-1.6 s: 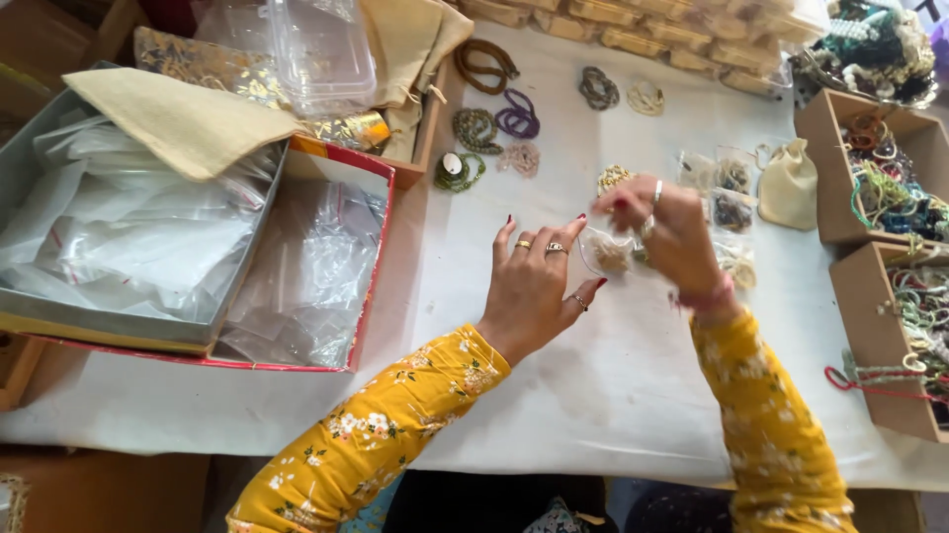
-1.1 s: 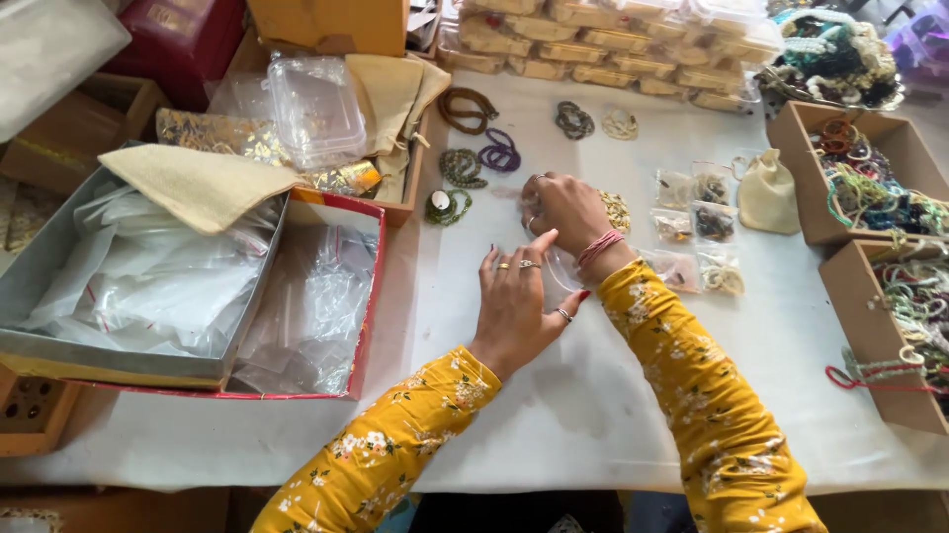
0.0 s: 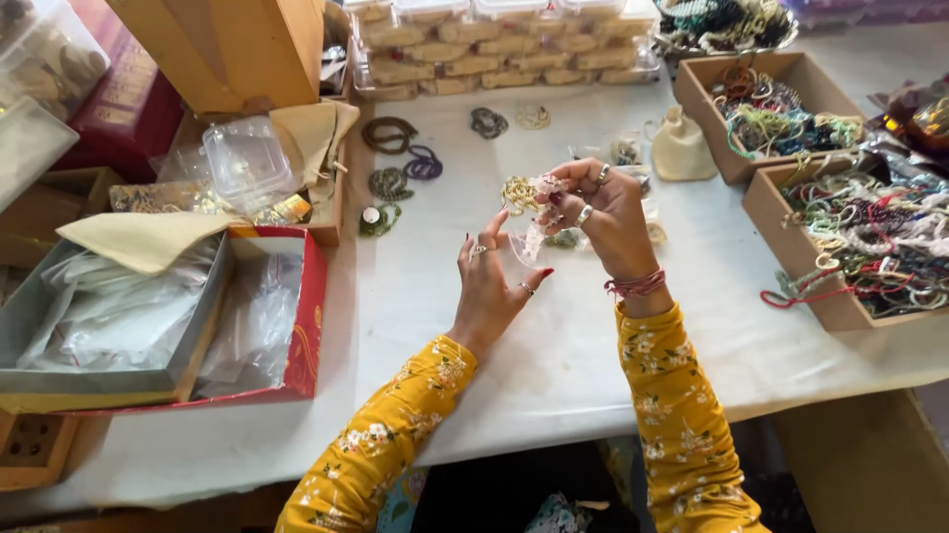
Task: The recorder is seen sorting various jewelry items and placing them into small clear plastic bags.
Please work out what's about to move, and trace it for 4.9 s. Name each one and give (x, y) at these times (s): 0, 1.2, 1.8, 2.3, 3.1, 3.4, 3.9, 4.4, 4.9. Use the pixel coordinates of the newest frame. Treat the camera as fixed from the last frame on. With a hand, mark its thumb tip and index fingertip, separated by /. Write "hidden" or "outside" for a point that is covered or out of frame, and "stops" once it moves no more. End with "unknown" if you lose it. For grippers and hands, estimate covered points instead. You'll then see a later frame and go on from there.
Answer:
small clear zip bag: (525, 250) (509, 258) (511, 260) (514, 243) (508, 247) (506, 245) (501, 235) stops
pale pink bead strand: (540, 215) (509, 257) (511, 265) (514, 249) (506, 253) (504, 253) (501, 244) stops
left hand: (549, 274)/(501, 211) (535, 268)/(496, 205) (509, 262)/(514, 248) (508, 265)/(512, 236) (512, 269)/(514, 237) (509, 266)/(510, 234) (502, 257)/(507, 231) (492, 241)/(496, 230) (500, 246)/(507, 234)
right hand: (562, 194)/(552, 179) (521, 248)/(516, 238) (530, 246)/(521, 236) (540, 240)/(528, 212) (528, 245)/(523, 225) (530, 240)/(534, 222) (525, 236)/(526, 229) stops

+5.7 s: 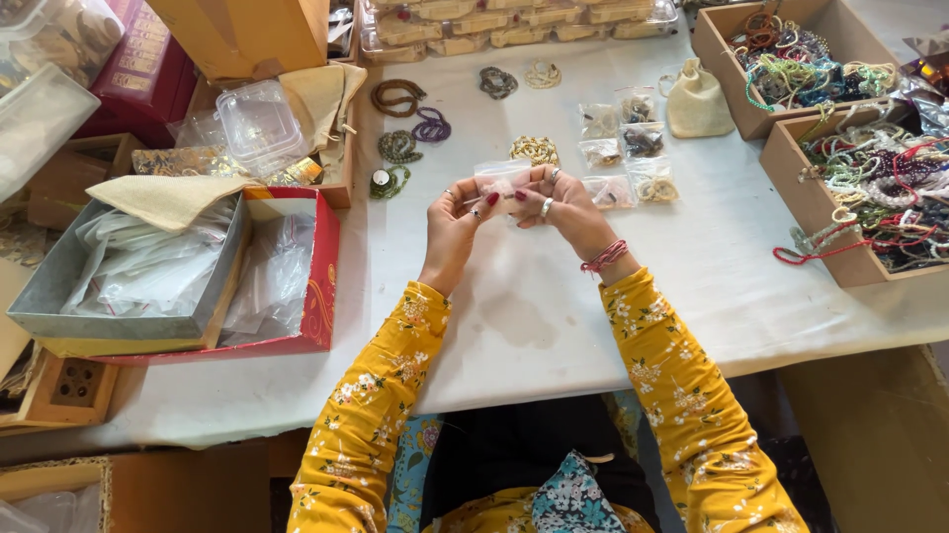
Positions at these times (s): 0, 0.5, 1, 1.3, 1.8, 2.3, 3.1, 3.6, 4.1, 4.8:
small clear zip bag: (503, 188) (508, 190) (511, 201) (506, 200) (500, 201) (504, 202) (563, 142) (593, 73) (600, 91) (592, 99)
pale pink bead strand: (503, 192) (503, 196) (514, 210) (505, 211) (499, 209) (506, 207) (562, 148) (593, 79) (601, 95) (592, 99)
left hand: (491, 198)/(490, 183) (496, 208)/(493, 185) (500, 202)/(500, 191) (484, 193)/(484, 190) (476, 200)/(489, 189) (495, 200)/(488, 181) (459, 184)/(462, 174) (461, 190)/(450, 173) (450, 173)/(440, 168) (454, 177)/(443, 172)
right hand: (525, 191)/(521, 185) (521, 201)/(518, 191) (529, 187)/(527, 190) (527, 188)/(528, 181) (523, 201)/(512, 182) (523, 198)/(513, 187) (588, 135)/(582, 128) (620, 66)/(612, 60) (624, 80)/(606, 75) (582, 77)/(579, 73)

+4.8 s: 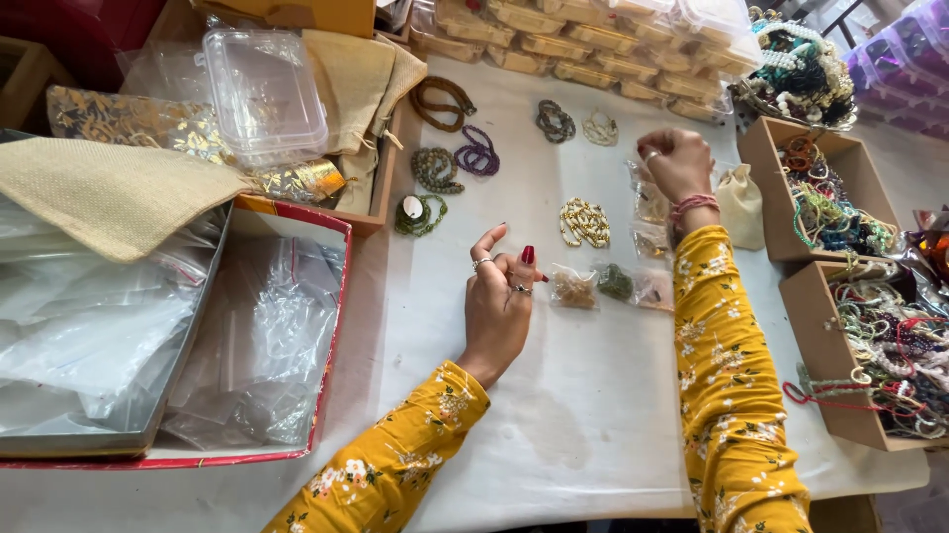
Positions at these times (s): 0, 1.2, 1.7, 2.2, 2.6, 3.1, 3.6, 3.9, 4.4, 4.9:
small clear zip bag: hidden hidden hidden (578, 241) (548, 260) (560, 269) (557, 271) (560, 269) (553, 277) (551, 275)
left hand: (533, 253)/(504, 230) (540, 244)/(512, 234) (521, 254)/(506, 236) (534, 256)/(557, 256) (535, 258)/(537, 258) (548, 273)/(540, 270) (542, 269)/(535, 266) (549, 272)/(539, 270) (552, 275)/(544, 271) (542, 275)/(542, 271)
right hand: (643, 149)/(640, 143) (437, 235)/(410, 200) (327, 356)/(307, 346) (584, 259)/(574, 248) (574, 268)/(565, 261) (575, 278)/(590, 261) (571, 275)/(597, 265) (569, 281)/(592, 271) (568, 297)/(584, 281) (576, 299)/(581, 287)

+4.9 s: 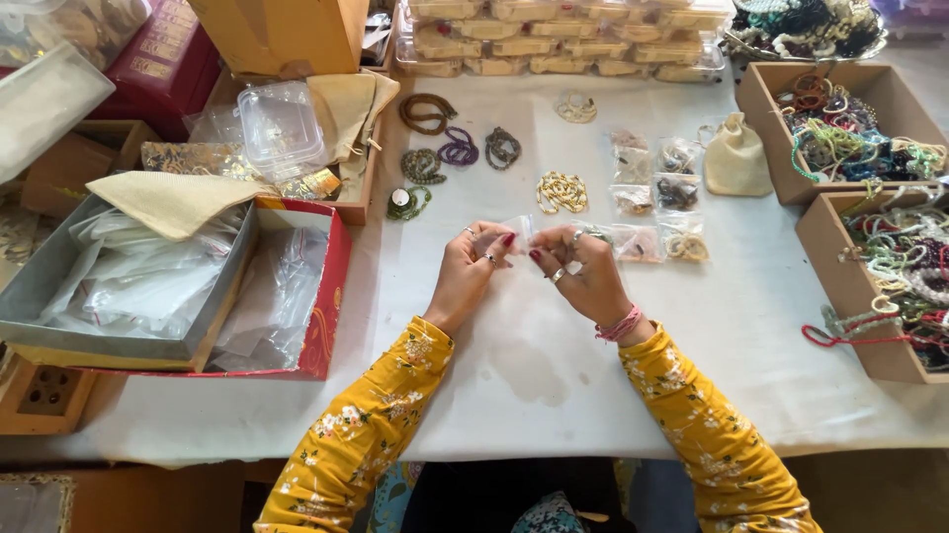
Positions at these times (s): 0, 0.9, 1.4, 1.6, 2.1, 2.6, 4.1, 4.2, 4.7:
small clear zip bag: (513, 237) (518, 257) (518, 259) (515, 255) (513, 247) (532, 247) (519, 247) (517, 247) (527, 254)
cream bead strand: (574, 107) (574, 107) (574, 107) (574, 107) (574, 107) (574, 107) (565, 148) (570, 143) (564, 234)
left hand: (507, 239)/(511, 236) (511, 250)/(518, 252) (508, 249)/(517, 250) (505, 246)/(514, 244) (490, 236)/(502, 217) (533, 280)/(525, 207) (535, 267)/(509, 213) (534, 264)/(506, 211) (536, 278)/(512, 217)
right hand: (536, 255)/(538, 243) (529, 288)/(535, 273) (531, 286)/(537, 276) (530, 281)/(532, 270) (527, 273)/(535, 264) (547, 264)/(537, 253) (576, 146)/(573, 133) (581, 147)/(583, 133) (579, 220)/(562, 219)

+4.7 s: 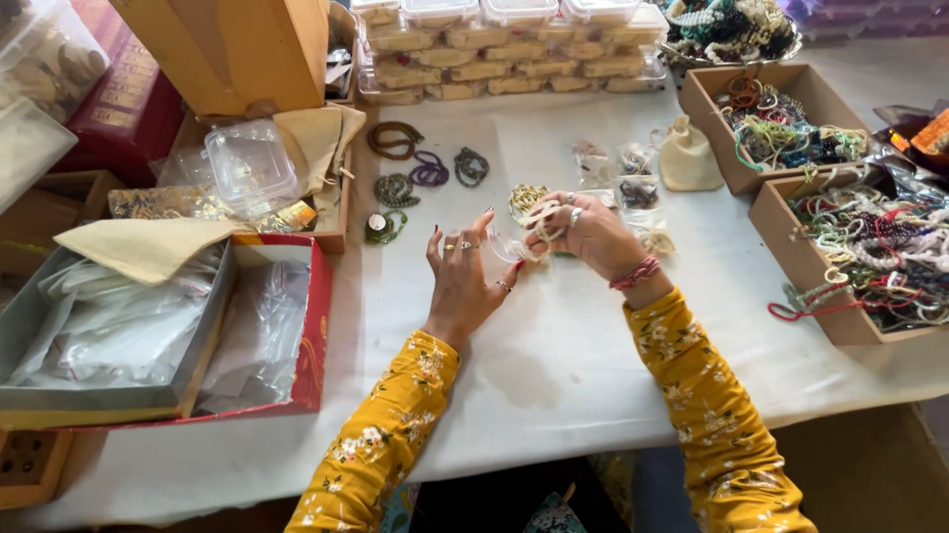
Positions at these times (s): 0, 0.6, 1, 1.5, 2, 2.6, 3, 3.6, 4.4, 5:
small clear zip bag: (507, 247) (504, 253) (503, 260) (504, 259) (502, 258) (500, 257) (487, 250) (502, 261) (500, 269) (490, 282)
cream bead strand: (540, 224) (528, 262) (527, 269) (527, 270) (519, 269) (519, 260) (495, 247) (502, 259) (503, 264) (490, 279)
left hand: (517, 270)/(489, 213) (513, 274)/(489, 213) (513, 279)/(497, 214) (515, 287)/(501, 215) (509, 278)/(499, 214) (503, 268)/(496, 213) (495, 261)/(476, 203) (515, 280)/(496, 210) (492, 259)/(489, 208) (490, 253)/(489, 220)
right hand: (552, 210)/(536, 211) (527, 233)/(515, 228) (525, 248)/(509, 242) (521, 254)/(514, 238) (518, 255)/(510, 245) (526, 240)/(520, 229) (518, 259)/(512, 240) (526, 252)/(519, 242) (523, 254)/(520, 243) (516, 265)/(506, 260)

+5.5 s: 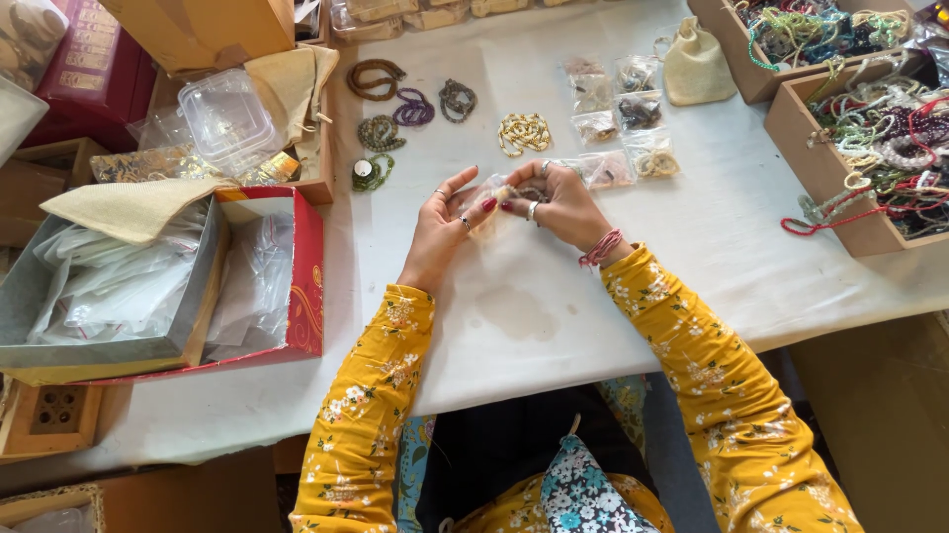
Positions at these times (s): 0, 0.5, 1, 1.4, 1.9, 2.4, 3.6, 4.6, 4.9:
small clear zip bag: (486, 207) (490, 204) (487, 205) (488, 202) (485, 203) (485, 204) (478, 227) stops
cream bead strand: (486, 212) (488, 212) (486, 211) (487, 207) (483, 206) (481, 209) (477, 234) stops
left hand: (488, 205)/(476, 170) (491, 218)/(495, 196) (489, 219)/(495, 192) (494, 218)/(497, 196) (491, 219)/(494, 188) (491, 224)/(494, 183) (475, 197)/(497, 191) (474, 196)/(497, 198) (479, 199)/(499, 205)

